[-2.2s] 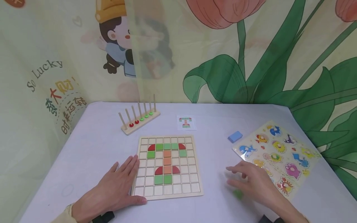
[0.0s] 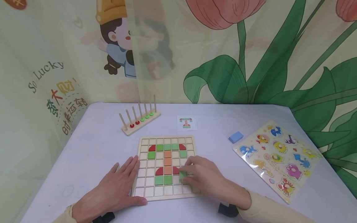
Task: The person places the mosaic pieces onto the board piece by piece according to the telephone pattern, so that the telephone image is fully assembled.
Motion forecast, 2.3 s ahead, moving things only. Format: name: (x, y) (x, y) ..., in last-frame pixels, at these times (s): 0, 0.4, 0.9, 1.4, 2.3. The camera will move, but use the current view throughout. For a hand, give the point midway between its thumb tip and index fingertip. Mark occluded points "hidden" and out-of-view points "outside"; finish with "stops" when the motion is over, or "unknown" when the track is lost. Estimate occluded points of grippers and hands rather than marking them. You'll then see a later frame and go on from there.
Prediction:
green square mosaic tile: (183, 175) (177, 180) stops
right hand: (180, 179) (174, 182) (173, 182) (174, 175) (198, 144)

